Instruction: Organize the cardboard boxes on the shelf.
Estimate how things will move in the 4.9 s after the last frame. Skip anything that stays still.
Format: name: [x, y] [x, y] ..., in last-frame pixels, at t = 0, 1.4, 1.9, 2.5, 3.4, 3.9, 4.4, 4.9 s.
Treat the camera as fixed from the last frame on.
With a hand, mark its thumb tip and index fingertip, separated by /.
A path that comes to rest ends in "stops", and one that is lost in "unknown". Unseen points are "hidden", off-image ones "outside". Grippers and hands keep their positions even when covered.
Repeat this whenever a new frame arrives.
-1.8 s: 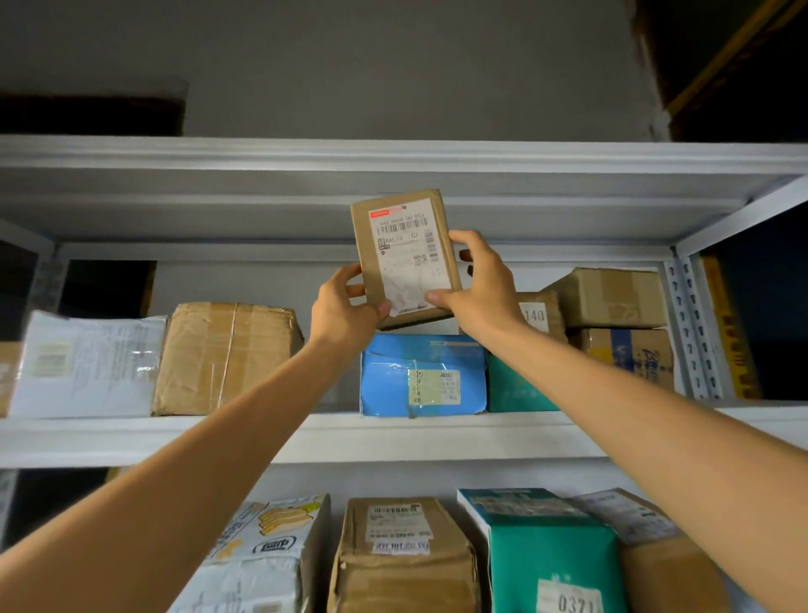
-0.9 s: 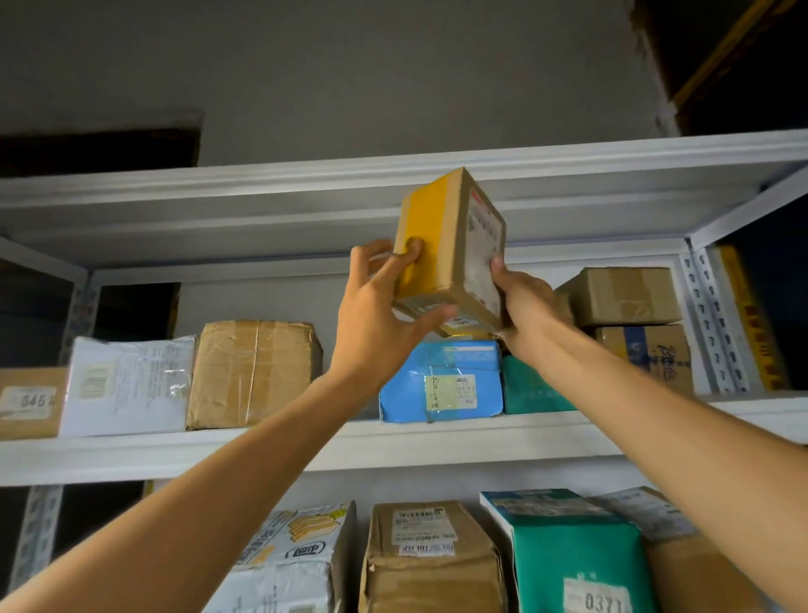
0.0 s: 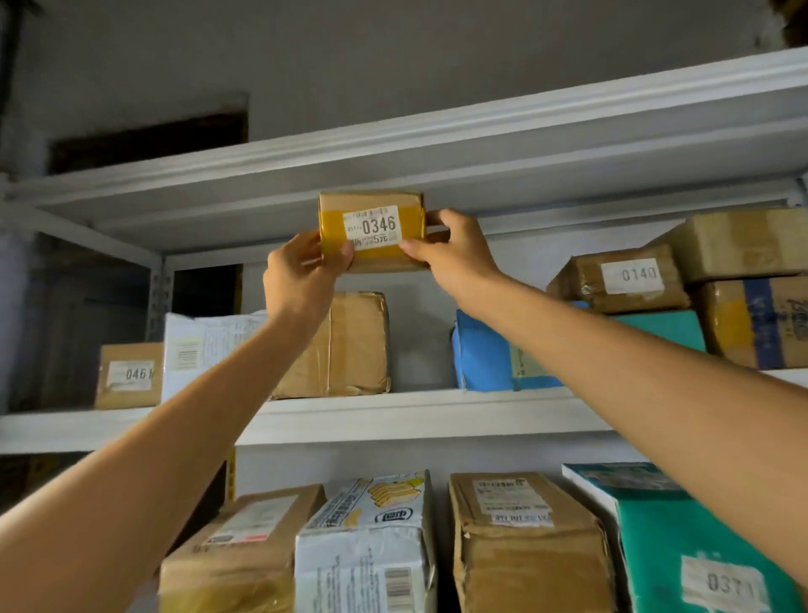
small cardboard box with yellow tape, label 0346: [372, 231] [320, 262] stops
blue box: [495, 354] [495, 354] [495, 345] [484, 303] [502, 249] [476, 274] [488, 258] [451, 350]
left hand: [350, 241]/[342, 231] [481, 307]/[459, 286] [463, 334]/[454, 319] [475, 321]/[434, 307] [522, 332]/[437, 238] [412, 277]/[434, 279] [465, 237]/[432, 246] [425, 367]/[395, 330]
right hand: [396, 237]/[413, 225] [528, 326]/[542, 281] [512, 316]/[527, 308] [514, 338]/[527, 315] [558, 260]/[554, 255] [521, 301]/[552, 204] [538, 202]/[533, 227] [492, 332]/[497, 333]

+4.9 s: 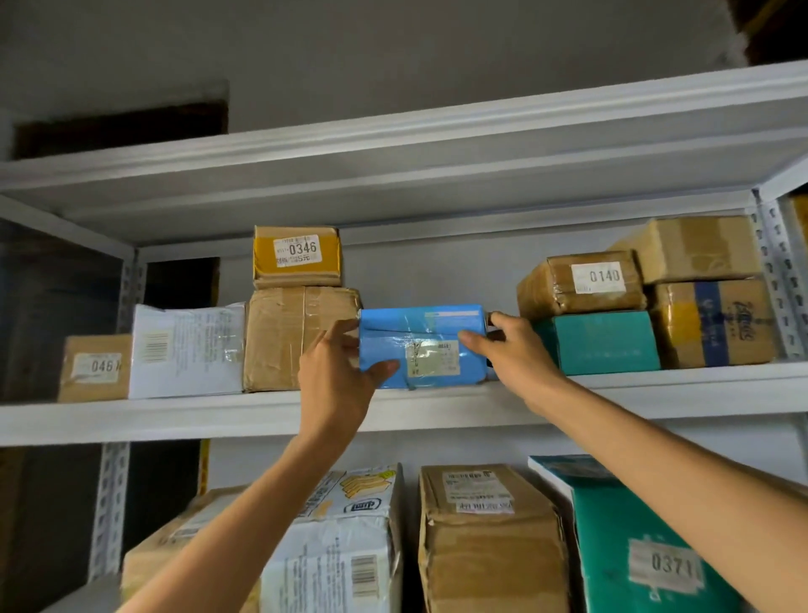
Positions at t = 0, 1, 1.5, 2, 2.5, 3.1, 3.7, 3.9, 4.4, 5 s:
small taped cardboard box, label 0140: [583, 284] [583, 284] [583, 284] [620, 279] [600, 278] [599, 228] [625, 209] [619, 218] [571, 228] [417, 274]
left hand: [396, 362]/[368, 326] [500, 341]/[488, 303] [580, 330]/[550, 312] [590, 303]/[545, 283] [579, 296]/[553, 263] [588, 285]/[539, 246] [609, 281]/[548, 222] [628, 291]/[584, 222] [539, 214]/[536, 229] [398, 268]/[380, 260]
right hand: [461, 330]/[466, 330] [515, 353]/[521, 341] [650, 350]/[647, 330] [662, 310]/[634, 283] [618, 285]/[620, 290] [616, 274]/[632, 238] [643, 222]/[645, 231] [656, 218]/[649, 236] [606, 209]/[596, 214] [437, 273]/[450, 273]

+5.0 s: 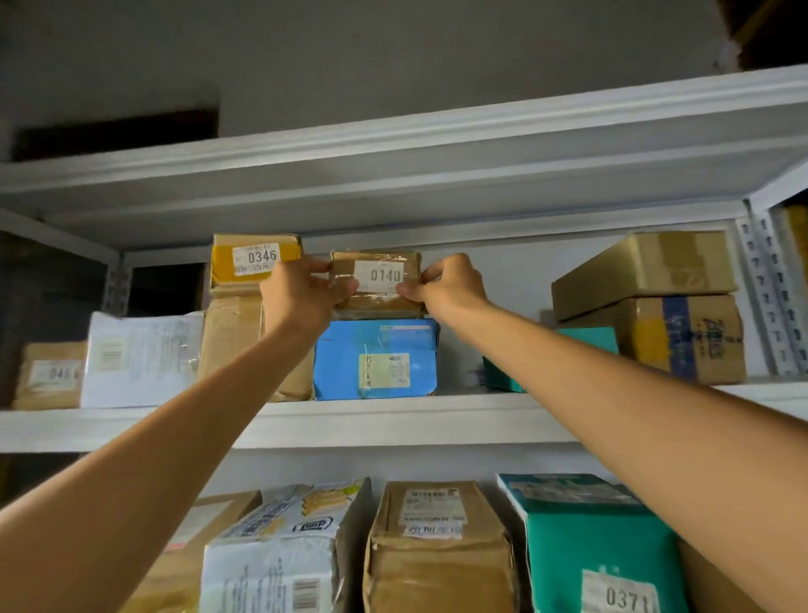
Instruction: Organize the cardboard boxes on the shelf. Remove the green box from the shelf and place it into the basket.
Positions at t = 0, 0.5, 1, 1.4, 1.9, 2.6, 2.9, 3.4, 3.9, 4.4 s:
small taped cardboard box, label 0140: [376, 283] [361, 291] [365, 292] [365, 292] [365, 292] [365, 292] [365, 292] hidden hidden hidden
long green box with white stickers: [574, 348] [574, 348] [574, 348] [569, 362] [544, 280] [567, 248] [561, 253] outside hidden hidden
left hand: [354, 277]/[338, 269] [347, 294]/[321, 281] [499, 325]/[491, 311] [547, 310]/[523, 339] [520, 350]/[489, 314] [538, 332]/[502, 287] [541, 357]/[511, 306] outside unknown
right hand: [395, 282]/[411, 282] [382, 297]/[404, 292] [549, 331]/[567, 324] [560, 316]/[594, 331] [558, 364]/[574, 329] [592, 343]/[612, 262] [609, 350]/[629, 258] outside unknown

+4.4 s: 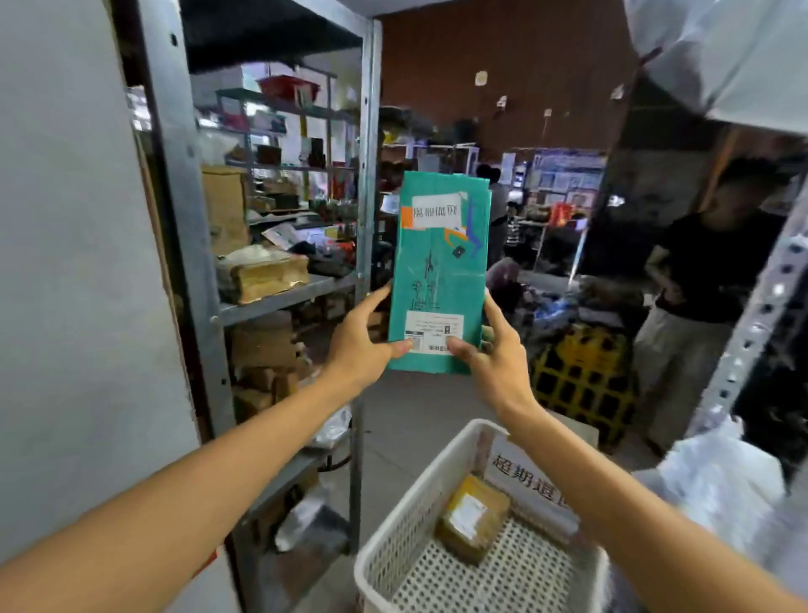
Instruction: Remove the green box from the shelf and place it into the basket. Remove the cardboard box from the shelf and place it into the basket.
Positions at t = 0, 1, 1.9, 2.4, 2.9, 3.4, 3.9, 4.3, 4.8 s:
long green box with white stickers: [438, 273] [539, 433] [517, 550] [517, 553] [517, 553] hidden hidden hidden hidden
left hand: [411, 345]/[388, 286] [495, 445]/[501, 413] [477, 533]/[485, 520] [474, 482]/[476, 478] [406, 411]/[401, 400] outside unknown
right hand: [452, 343]/[478, 286] [524, 454]/[545, 429] [513, 566]/[528, 558] [499, 490]/[516, 488] [425, 417]/[439, 406] outside unknown

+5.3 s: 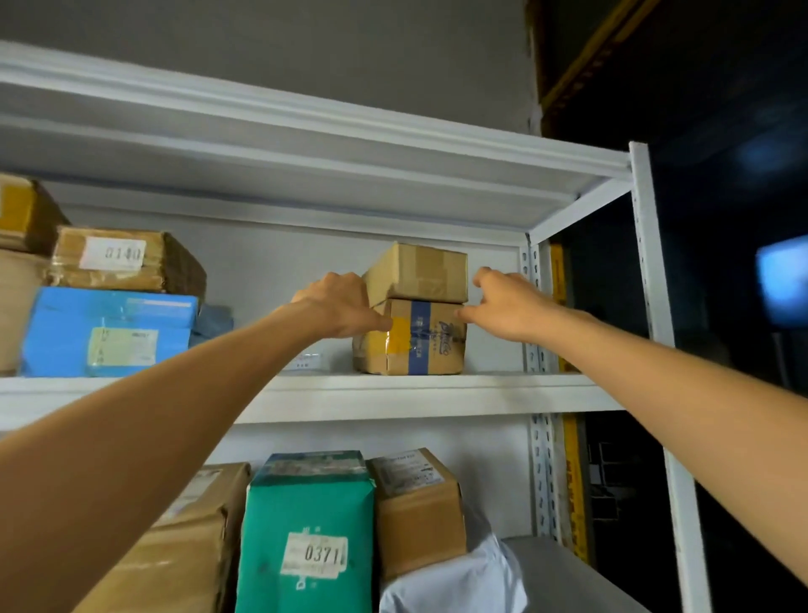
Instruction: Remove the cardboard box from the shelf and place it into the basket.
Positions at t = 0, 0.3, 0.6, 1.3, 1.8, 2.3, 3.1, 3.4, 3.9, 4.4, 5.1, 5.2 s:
long plain cardboard box with white shipping label: [419, 274] [419, 274] [423, 272] [429, 225] [447, 205] [477, 268] [488, 374] [540, 447] [665, 523] outside hidden hidden
left hand: [393, 320]/[363, 304] [413, 284]/[384, 238] [425, 274]/[402, 244] [417, 263]/[403, 238] [441, 268]/[415, 206] [476, 351]/[448, 283] [455, 469]/[433, 389] [503, 576]/[478, 464] outside/[586, 528] outside unknown
right hand: [451, 310]/[469, 289] [450, 276]/[483, 243] [447, 261]/[463, 244] [452, 264]/[461, 239] [478, 263]/[501, 213] [522, 337]/[541, 273] [508, 471]/[541, 379] [573, 572]/[600, 454] outside/[746, 540] outside unknown

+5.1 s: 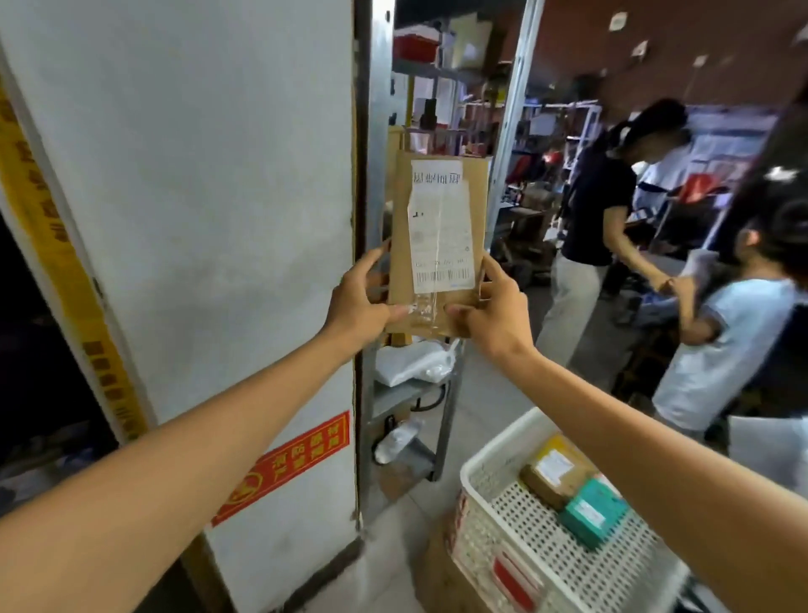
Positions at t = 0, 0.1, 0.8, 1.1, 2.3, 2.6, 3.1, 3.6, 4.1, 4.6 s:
long plain cardboard box with white shipping label: [437, 244] [473, 255] [648, 365] [643, 403] [641, 522] [641, 538] [639, 541] [639, 541] [639, 541] hidden
left hand: [414, 309]/[387, 240] [449, 315]/[423, 252] [612, 381]/[613, 344] [607, 406]/[613, 380] [593, 499]/[594, 495] [591, 489]/[595, 488] [591, 470]/[597, 467] [606, 391]/[611, 388] [548, 326]/[545, 320] [347, 343]/[338, 327]
right hand: [461, 313]/[468, 248] [491, 320]/[503, 256] [632, 399]/[666, 373] [628, 420]/[656, 403] [648, 535]/[672, 527] [627, 537]/[649, 530] [622, 508]/[642, 509] [625, 409]/[635, 406] [584, 324]/[596, 322] [384, 339]/[383, 316]

